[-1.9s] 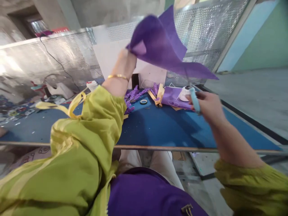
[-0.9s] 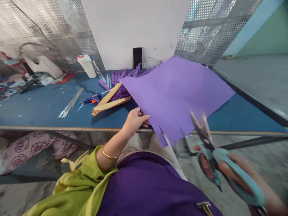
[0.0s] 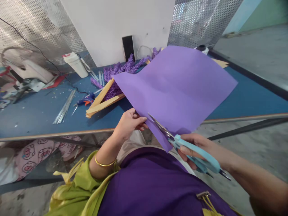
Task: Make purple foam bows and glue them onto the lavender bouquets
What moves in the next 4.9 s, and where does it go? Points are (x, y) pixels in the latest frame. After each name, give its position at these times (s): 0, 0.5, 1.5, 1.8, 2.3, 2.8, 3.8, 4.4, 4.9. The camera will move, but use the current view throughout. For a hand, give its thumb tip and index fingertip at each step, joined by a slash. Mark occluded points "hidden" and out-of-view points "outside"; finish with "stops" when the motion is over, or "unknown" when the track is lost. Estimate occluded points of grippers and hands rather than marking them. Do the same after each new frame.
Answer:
large purple foam sheet: (176, 89) (181, 89) (181, 89) (180, 90) (178, 90) (179, 91) (177, 95) (177, 94) (178, 93)
light blue scissors: (178, 141) (175, 141) (175, 142) (175, 141) (174, 141) (173, 140) (171, 139) (175, 141) (172, 139)
left hand: (147, 119)/(145, 115) (152, 123)/(148, 120) (151, 123)/(148, 120) (152, 125)/(149, 122) (153, 126)/(149, 122) (155, 130)/(151, 127) (152, 123)/(150, 131) (148, 120)/(146, 128) (149, 122)/(148, 131)
right hand: (176, 149)/(184, 156) (172, 150)/(181, 153) (172, 148)/(184, 155) (171, 149)/(181, 155) (170, 149)/(183, 155) (169, 148)/(180, 153) (167, 146)/(178, 151) (171, 151)/(179, 154) (169, 148)/(173, 151)

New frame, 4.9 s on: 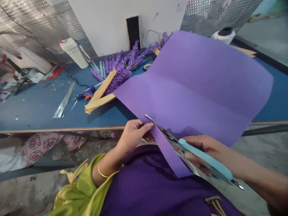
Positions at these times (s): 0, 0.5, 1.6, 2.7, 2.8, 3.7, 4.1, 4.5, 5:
large purple foam sheet: (196, 90) (191, 93) (192, 94) (190, 93) (189, 94) (191, 94) (191, 94) stops
light blue scissors: (182, 144) (179, 141) (178, 141) (174, 139) (175, 139) (172, 137) (169, 134) (170, 135) (166, 132)
purple foam strip: (169, 153) (171, 157) (159, 139) (149, 130) (146, 127) (151, 132) (151, 134) (145, 127) (144, 130)
left hand: (156, 123)/(153, 132) (159, 127)/(156, 137) (149, 121)/(148, 125) (147, 120)/(144, 124) (143, 118)/(142, 121) (149, 123)/(146, 125) (150, 124)/(147, 127) (138, 115)/(137, 118) (141, 118)/(139, 119)
right hand: (179, 156)/(182, 157) (176, 155)/(187, 156) (175, 153)/(186, 154) (173, 151)/(181, 151) (173, 152)/(177, 151) (170, 153)/(177, 149) (167, 148)/(171, 146) (169, 148)/(173, 147) (165, 147)/(174, 144)

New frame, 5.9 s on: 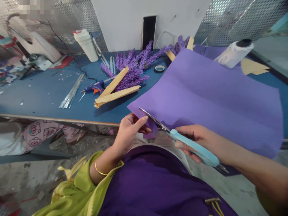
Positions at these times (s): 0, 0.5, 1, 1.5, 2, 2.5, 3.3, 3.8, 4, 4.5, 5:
large purple foam sheet: (208, 103) (207, 104) (206, 104) (207, 104) (218, 100) (200, 114) outside outside (275, 6) (251, 22) (251, 22)
light blue scissors: (174, 134) (172, 136) (172, 133) (167, 129) (197, 117) outside hidden outside outside outside (181, 75)
purple foam strip: (152, 129) (150, 129) (149, 128) (149, 130) (144, 125) (148, 125) (152, 117) (154, 122) (154, 122) (153, 115) (169, 102)
left hand: (148, 117)/(147, 118) (145, 115)/(141, 120) (143, 114)/(142, 120) (145, 115)/(145, 120) (140, 116)/(141, 121) (152, 112)/(153, 113) (144, 101)/(146, 99) (154, 104)/(156, 110) (153, 101)/(157, 108) (156, 95)/(156, 104) (172, 62)/(169, 71)
right hand: (172, 149)/(181, 148) (169, 149)/(174, 148) (169, 149)/(174, 147) (163, 142)/(170, 140) (191, 127)/(183, 118) (282, 147)/outside unknown

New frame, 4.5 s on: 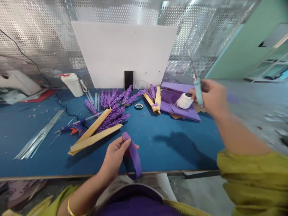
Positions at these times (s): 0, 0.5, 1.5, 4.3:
large purple foam sheet: (184, 90) (184, 90) (184, 90) (216, 72)
light blue scissors: (197, 86) (154, 118) (160, 122) (164, 131)
purple foam strip: (134, 155) (144, 140) (139, 155) (129, 140)
left hand: (134, 139)/(135, 145) (144, 110)/(143, 115) (141, 118)/(138, 120) (184, 78)/(191, 76)
right hand: (186, 88)/(192, 84) (149, 126)/(150, 121) (163, 125)/(164, 124) unknown

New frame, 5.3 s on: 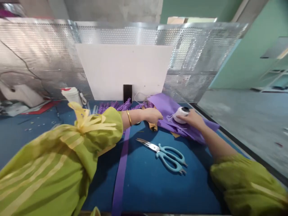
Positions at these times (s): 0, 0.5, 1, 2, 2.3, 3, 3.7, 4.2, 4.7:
large purple foam sheet: (178, 117) (185, 119) stops
left hand: (156, 120)/(161, 122) (124, 98)/(123, 98) unknown
right hand: (176, 114)/(182, 109) (142, 100)/(143, 97) (165, 126)/(165, 119) (164, 130)/(164, 125) (166, 130)/(165, 125) (167, 128)/(166, 126) (166, 129)/(166, 128) stops

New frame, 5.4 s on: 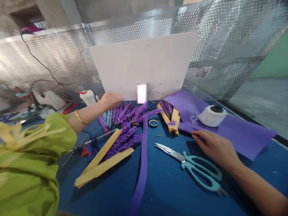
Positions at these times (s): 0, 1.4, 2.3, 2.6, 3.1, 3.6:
purple foam strip: (144, 163) (140, 165) (145, 159) (152, 164) (114, 156) (109, 161)
left hand: (119, 100)/(119, 103) (136, 197)/(129, 191) (153, 189)/(151, 180) (140, 156)/(145, 151) (55, 146)/(83, 137) (67, 154)/(75, 151)
right hand: (194, 135)/(192, 133) (157, 201)/(152, 193) (159, 206)/(155, 193) (177, 215)/outside (177, 201)/(175, 205) (161, 184)/(159, 180)

